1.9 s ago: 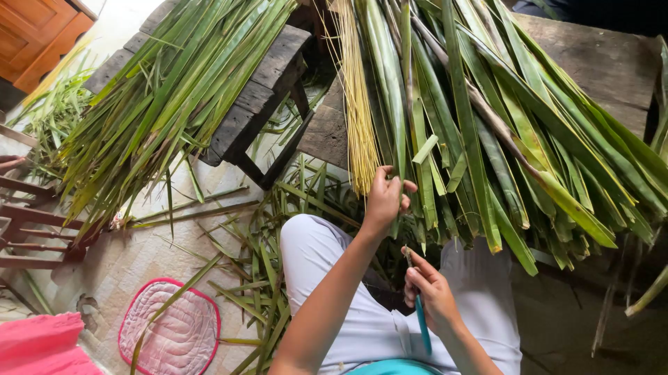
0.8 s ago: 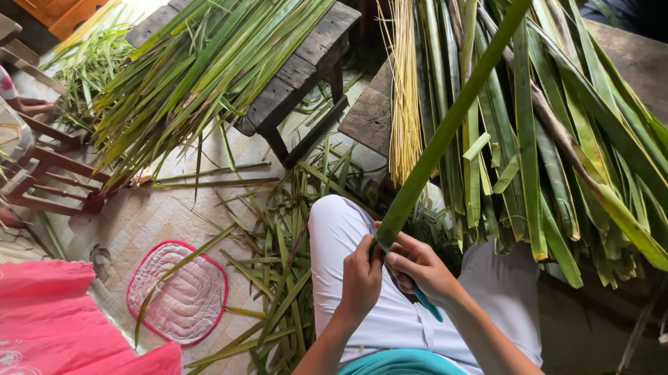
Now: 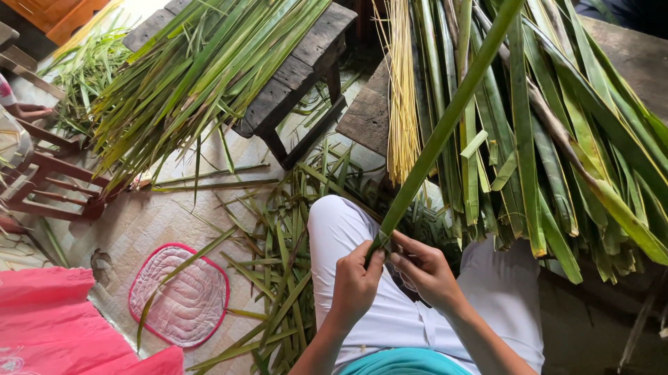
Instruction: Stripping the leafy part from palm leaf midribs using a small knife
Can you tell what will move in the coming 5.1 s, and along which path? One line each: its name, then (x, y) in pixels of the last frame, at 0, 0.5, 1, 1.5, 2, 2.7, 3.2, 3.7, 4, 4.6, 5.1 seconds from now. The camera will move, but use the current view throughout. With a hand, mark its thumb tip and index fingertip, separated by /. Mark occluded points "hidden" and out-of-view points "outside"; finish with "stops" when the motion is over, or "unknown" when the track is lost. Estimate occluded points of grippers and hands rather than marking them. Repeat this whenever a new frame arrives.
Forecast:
small knife with teal handle: (405, 275) (420, 293) (446, 260) (428, 284) (425, 276) (410, 284) (415, 280) (428, 270) (412, 284) (411, 287) (424, 280)
green palm leaflet with midrib: (445, 127) (438, 123) (448, 132) (451, 123) (462, 138) (426, 168) (415, 186) (407, 209) (393, 223) (389, 235) (379, 255)
left hand: (383, 255)/(387, 260) (379, 258)/(385, 256) (379, 274)/(383, 277) (377, 256)/(387, 238) (398, 270)/(376, 230) (381, 249)/(379, 235) (373, 254)/(365, 238) (359, 264)/(355, 258) (379, 253)/(375, 244) (383, 254)/(383, 248) (378, 274)/(376, 260)
right hand: (394, 262)/(388, 233) (397, 270)/(383, 241) (430, 222)/(419, 195) (407, 246)/(399, 218) (411, 236)/(409, 208) (396, 246)/(398, 219) (399, 244)/(397, 212) (418, 232)/(417, 199) (403, 249)/(399, 219) (401, 253)/(399, 225) (419, 241)/(415, 225)

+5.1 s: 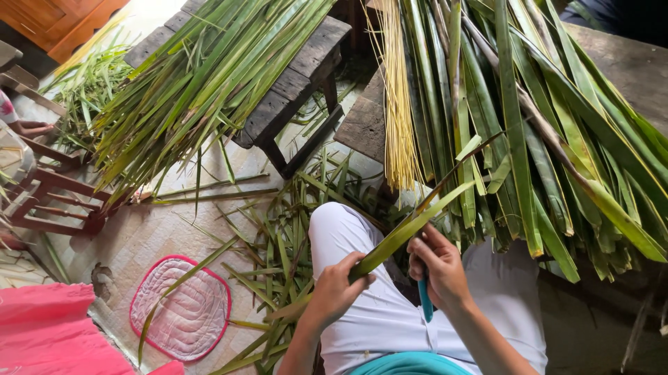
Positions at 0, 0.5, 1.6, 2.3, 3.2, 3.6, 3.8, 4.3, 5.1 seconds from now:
small knife with teal handle: (422, 281) (440, 260) (409, 274) (409, 293) (412, 295) (414, 294) (419, 295) (429, 296) (413, 295)
green palm leaflet with midrib: (376, 258) (366, 252) (368, 256) (377, 233) (387, 237) (393, 239) (393, 236) (392, 229) (394, 238)
left hand: (375, 277)/(373, 264) (369, 265)/(373, 261) (353, 249)/(343, 218) (376, 241)/(375, 230) (383, 249)/(382, 225) (383, 251)/(384, 243) (379, 250)/(383, 242) (379, 249)/(387, 227) (384, 246)/(384, 224)
right hand: (415, 243)/(410, 227) (438, 225)/(443, 190) (398, 232)/(405, 233) (386, 263)/(383, 224) (392, 257)/(387, 219) (392, 257)/(384, 225) (399, 257)/(389, 229) (404, 251)/(401, 223) (397, 255)/(389, 223)

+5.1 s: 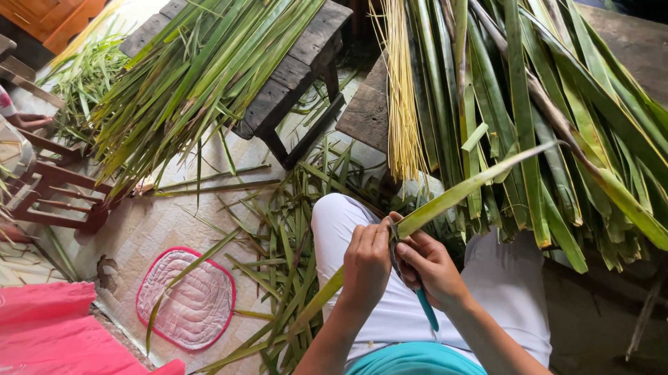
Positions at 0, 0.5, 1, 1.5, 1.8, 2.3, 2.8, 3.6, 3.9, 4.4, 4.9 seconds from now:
small knife with teal handle: (416, 289) (427, 280) (420, 285) (428, 278) (430, 274) (428, 274) (424, 277) (426, 271) (430, 265) (435, 200) (421, 274)
green palm leaflet with midrib: (397, 231) (398, 230) (395, 225) (396, 228) (397, 228) (396, 232) (393, 230) (392, 240) (396, 225) (375, 223) (390, 230)
left hand: (387, 240)/(387, 218) (395, 241)/(398, 225) (392, 239)/(397, 228) (388, 247)/(392, 234) (386, 255)/(389, 231) (376, 259)/(380, 244) (376, 258)/(380, 240) (376, 253)/(378, 239) (375, 252)/(378, 242) (355, 251)/(356, 238) (386, 238)/(390, 230)
right hand: (400, 249)/(392, 216) (411, 240)/(403, 214) (404, 243)/(398, 217) (410, 238)/(400, 208) (419, 234)/(410, 206) (414, 235)/(407, 207) (410, 237)/(405, 208) (415, 228)/(412, 198) (419, 220)/(416, 190) (434, 208)/(432, 169) (404, 244)/(400, 216)

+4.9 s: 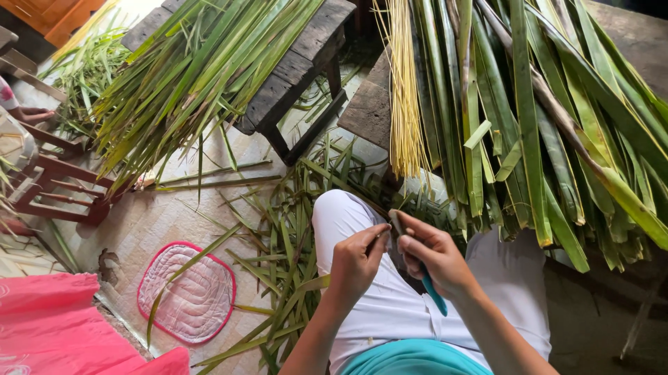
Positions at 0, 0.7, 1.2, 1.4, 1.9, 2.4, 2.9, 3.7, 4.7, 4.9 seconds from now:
small knife with teal handle: (422, 271) (414, 282) (442, 264) (446, 263) (469, 245) (445, 266) (424, 279) (485, 240) (441, 277) (457, 271)
green palm leaflet with midrib: (390, 226) (388, 227) (394, 231) (394, 229) (393, 227) (380, 215) (387, 248) (393, 240) (403, 242) (402, 239)
left hand: (387, 234)/(391, 226) (380, 239)/(384, 234) (381, 264)/(382, 257) (378, 269)/(379, 257) (348, 268)/(356, 262) (350, 244)/(362, 249) (381, 248)/(386, 265) (350, 278)/(352, 296) (396, 256)/(404, 260) (389, 262)/(396, 261)
right hand: (405, 240)/(401, 212) (394, 254)/(387, 225) (428, 227)/(418, 196) (432, 223)/(420, 194) (460, 200)/(451, 170) (428, 224)/(426, 194) (406, 257)/(393, 229) (475, 202)/(466, 171) (423, 251)/(411, 222) (437, 239)/(425, 208)

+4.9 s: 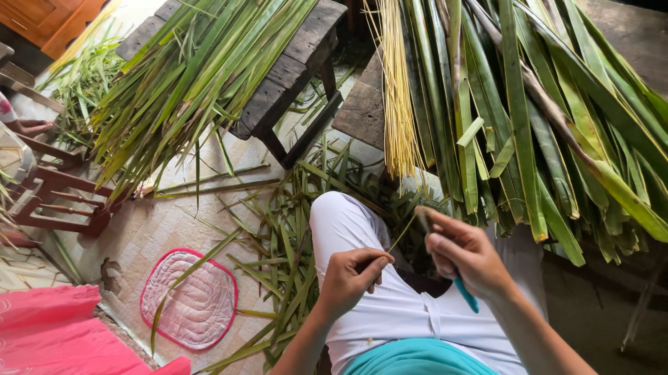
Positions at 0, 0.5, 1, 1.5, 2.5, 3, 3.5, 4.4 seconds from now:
small knife with teal handle: (452, 271) (451, 271) (440, 280) (444, 278) (452, 275) (483, 255) (426, 293) (438, 280)
green palm leaflet with midrib: (397, 241) (398, 246) (402, 238) (402, 240) (399, 249) (389, 236) (387, 252) (388, 237)
left hand: (385, 264)/(392, 262) (385, 265)/(387, 257) (398, 254)/(402, 244) (393, 259)/(394, 247) (383, 272)/(391, 275) (354, 273)/(363, 279) (375, 265)/(379, 273) (366, 270)/(375, 274)
right hand: (432, 240)/(419, 209) (432, 243)/(419, 212) (422, 260)/(408, 226) (427, 250)/(415, 218) (437, 242)/(423, 208) (474, 214)/(467, 171) (408, 270)/(392, 238) (416, 254)/(408, 210)

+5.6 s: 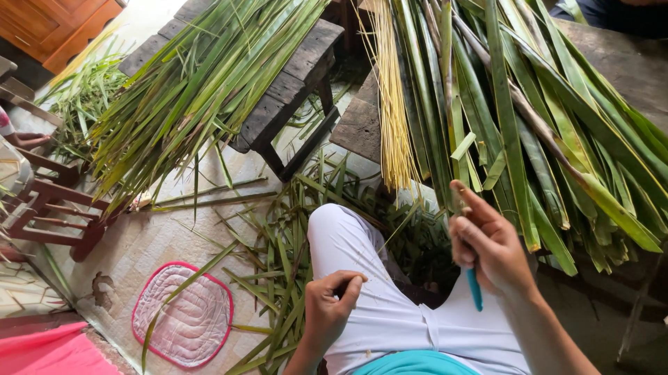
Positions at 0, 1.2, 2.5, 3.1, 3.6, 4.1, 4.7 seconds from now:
small knife with teal handle: (470, 267) (426, 293) (415, 300) (463, 258) (421, 298) (424, 296) (433, 298)
green palm leaflet with midrib: (387, 241) (378, 242) (393, 243) (398, 249) (402, 237) (405, 244) (405, 246)
left hand: (359, 284)/(366, 281) (353, 270)/(361, 277) (383, 260)/(389, 263) (366, 287)/(369, 255) (395, 258)/(389, 241) (390, 254)/(403, 255) (392, 252)/(405, 262)
right hand: (457, 225)/(452, 181) (409, 273)/(420, 212) (398, 278)/(390, 236) (461, 216)/(454, 186) (401, 274)/(391, 233) (403, 275)/(387, 242) (411, 268)/(397, 243)

